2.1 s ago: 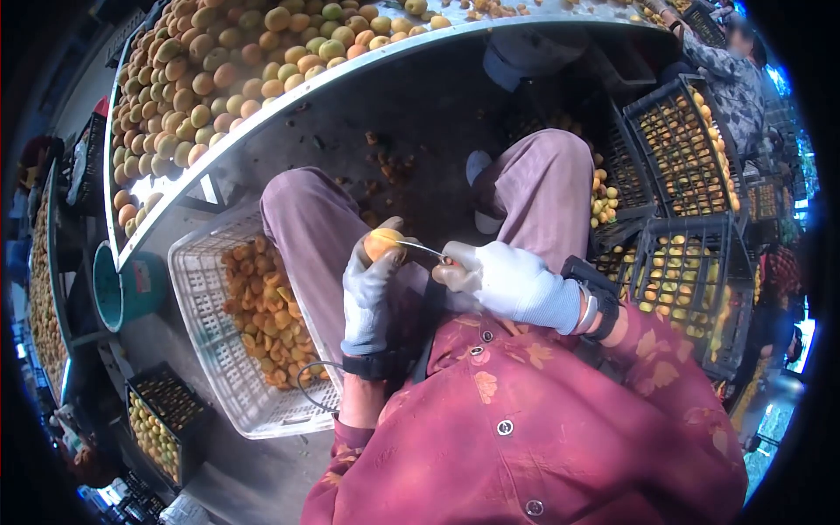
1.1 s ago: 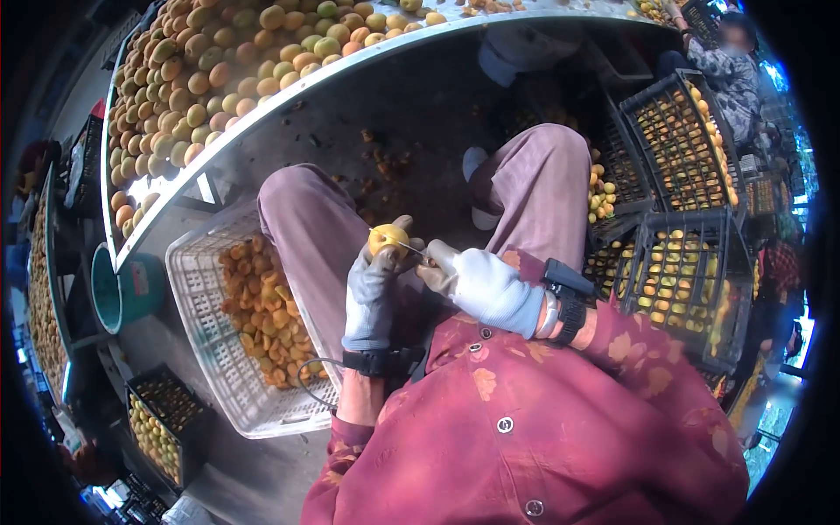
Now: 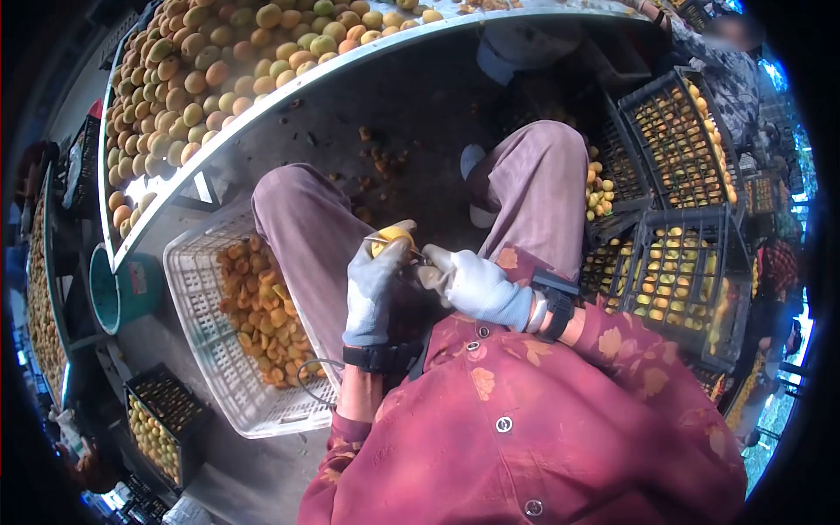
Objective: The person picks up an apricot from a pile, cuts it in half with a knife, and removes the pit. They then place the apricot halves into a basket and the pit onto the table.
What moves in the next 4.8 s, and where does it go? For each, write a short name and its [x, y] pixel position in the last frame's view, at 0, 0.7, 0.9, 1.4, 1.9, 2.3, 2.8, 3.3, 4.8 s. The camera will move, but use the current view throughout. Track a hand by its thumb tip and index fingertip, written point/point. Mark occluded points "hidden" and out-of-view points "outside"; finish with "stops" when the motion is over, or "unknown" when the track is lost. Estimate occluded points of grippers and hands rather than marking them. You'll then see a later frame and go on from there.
curved knife with red handle: [419, 256] [495, 156] [570, 119] [615, 131] [630, 158] [629, 174] [623, 171] [613, 164] [438, 204]
yellow-orange apricot: [391, 243] [391, 252] [374, 243] [373, 145] hidden hidden hidden hidden [362, 262]
brown apricot pit: hidden [393, 252] [376, 244] hidden hidden hidden hidden hidden [366, 258]
left hand: [403, 242]/[408, 227] [406, 255]/[391, 215] [389, 245]/[376, 208] [388, 124]/[386, 126] [443, 196]/[435, 202] [448, 201]/[444, 203] [459, 199]/[450, 199] [450, 186]/[443, 187] [336, 260]/[346, 210]
right hand: [420, 273]/[428, 269] [490, 177]/[473, 190] [562, 122]/[536, 139] [618, 134]/[578, 144] [637, 155]/[597, 172] [641, 163]/[609, 199] [634, 159]/[610, 189] [620, 148]/[597, 170] [424, 242]/[422, 243]

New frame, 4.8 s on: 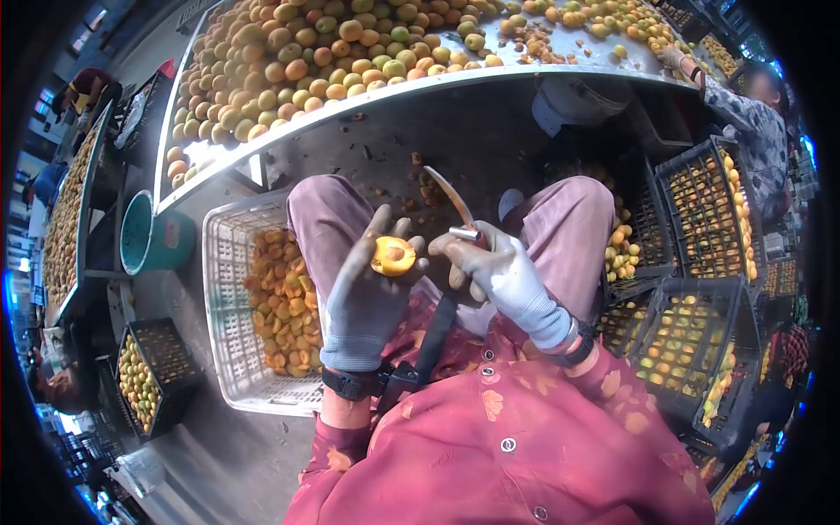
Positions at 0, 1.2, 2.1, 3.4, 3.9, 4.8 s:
curved knife with red handle: [466, 220] [505, 215] [490, 238] [464, 249] [464, 265] [409, 253]
yellow-orange apricot: [392, 256] [417, 271] [400, 268] [400, 278] [403, 275] [296, 266]
brown apricot pit: [396, 253] hidden [397, 269] [400, 279] [405, 275] hidden
left hand: [371, 246]/[389, 212] [437, 277]/[422, 241] [383, 253]/[423, 245] [382, 252]/[415, 259] [383, 251]/[421, 253] [398, 255]/[419, 268]
right hand: [448, 249]/[446, 252] [489, 240]/[498, 241] [461, 259]/[462, 259] [440, 247]/[437, 243] [462, 246]/[450, 251] [409, 279]/[413, 254]

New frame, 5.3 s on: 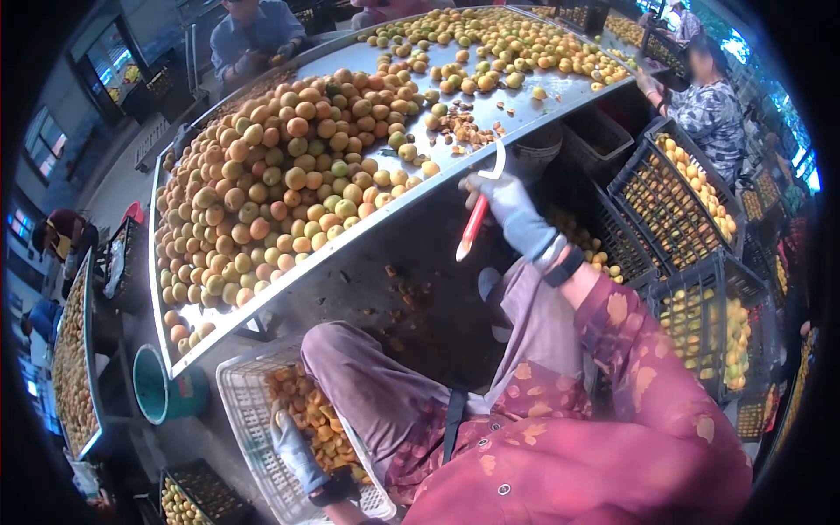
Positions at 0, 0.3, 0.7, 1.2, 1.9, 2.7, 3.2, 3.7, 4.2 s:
curved knife with red handle: [483, 199] [526, 198] [557, 270] [561, 274] [518, 298] [435, 355] [446, 380] [477, 357] [469, 370]
yellow apricot: hidden hidden hidden [275, 173] [352, 259] [433, 374] [441, 388] [431, 369] [423, 378]
left hand: [284, 414]/[280, 405] [301, 420]/[296, 419] [273, 300]/[271, 280] [309, 174]/[288, 171] [375, 266]/[348, 227] [454, 380]/[427, 350] [462, 395]/[441, 372] [449, 383]/[423, 344] [439, 390]/[415, 346]
right hand: [471, 174]/[464, 185] [523, 172]/[509, 180] [545, 248]/[531, 249] [549, 261]/[540, 251] [514, 305]/[502, 302] [442, 372]/[426, 332] [455, 382]/[428, 367] [482, 376]/[465, 354] [476, 386]/[471, 373]

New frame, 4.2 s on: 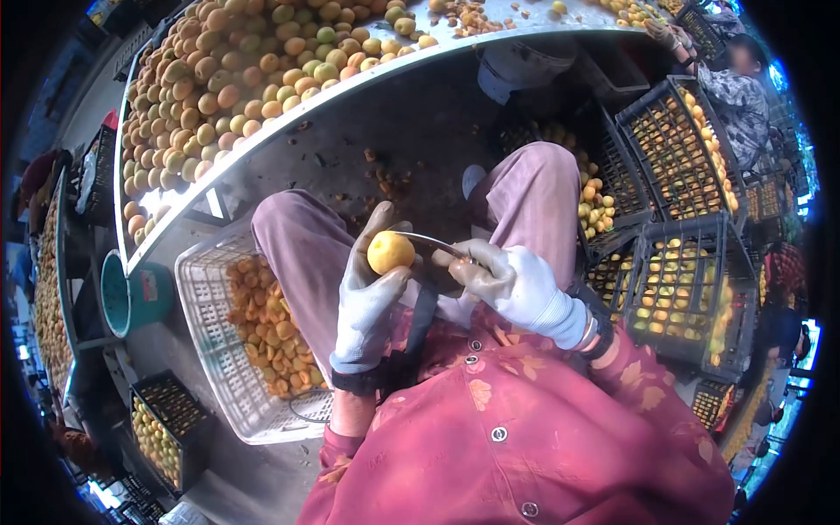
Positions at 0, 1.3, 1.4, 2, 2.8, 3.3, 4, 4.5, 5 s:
curved knife with red handle: [449, 249] [446, 264] [442, 265] [435, 267] [430, 272] [420, 229] [355, 157] [391, 230] [423, 251]
yellow apricot: [390, 253] [400, 256] [396, 256] [395, 249] [391, 256] [416, 276] [360, 281] [366, 287] [367, 290]
left hand: [409, 267]/[385, 214] [418, 267]/[402, 221] [412, 262]/[405, 223] [377, 240]/[405, 218] [380, 250]/[406, 226] [441, 281]/[407, 231] [323, 263]/[361, 244] [337, 264]/[372, 261] [334, 259]/[376, 261]
right hand: [456, 270]/[450, 256] [443, 283]/[460, 272] [439, 287]/[458, 278] [427, 286]/[442, 273] [424, 289]/[431, 283] [405, 259]/[413, 254] [328, 217]/[321, 158] [351, 236]/[343, 213] [384, 278]/[378, 260]

